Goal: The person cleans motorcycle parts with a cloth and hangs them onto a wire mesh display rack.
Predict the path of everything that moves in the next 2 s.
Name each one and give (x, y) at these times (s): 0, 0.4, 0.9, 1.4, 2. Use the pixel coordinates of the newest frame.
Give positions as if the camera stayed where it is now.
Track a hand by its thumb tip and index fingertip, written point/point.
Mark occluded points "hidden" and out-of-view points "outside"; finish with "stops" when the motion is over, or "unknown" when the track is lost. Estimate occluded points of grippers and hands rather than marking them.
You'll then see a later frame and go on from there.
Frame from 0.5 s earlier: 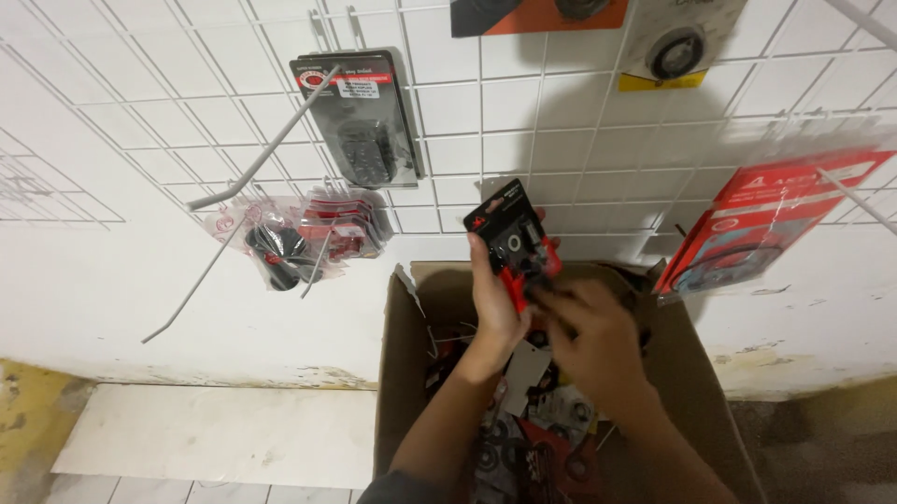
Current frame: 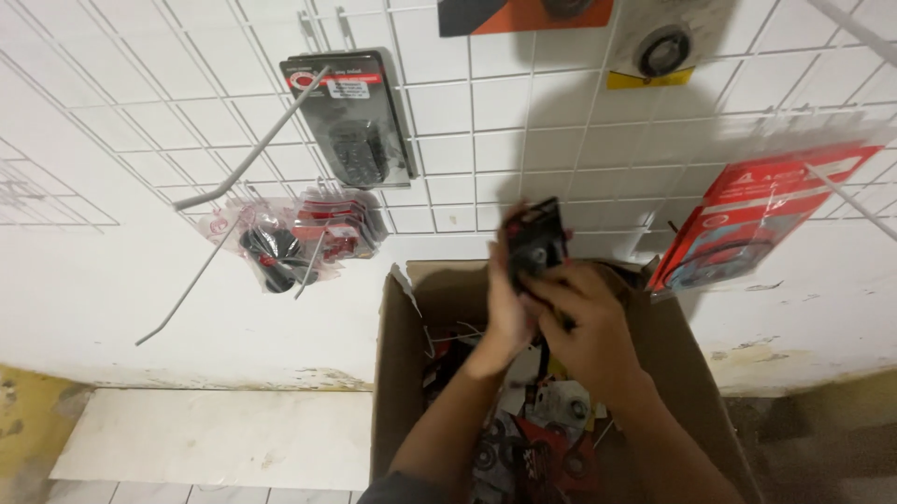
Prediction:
black and red packaged motorcycle part: (534, 244) (564, 255) (526, 245) (513, 235) (517, 236)
dark gray cleaning cloth: (547, 297) (618, 284) (599, 260) (596, 261) (547, 293)
left hand: (490, 242)/(531, 200) (573, 264)/(557, 206) (554, 275)/(526, 199) (541, 265)/(500, 191) (486, 225)/(513, 190)
right hand: (544, 294)/(544, 268) (655, 243)/(638, 218) (633, 251)/(625, 225) (612, 256)/(589, 242) (527, 326)/(518, 276)

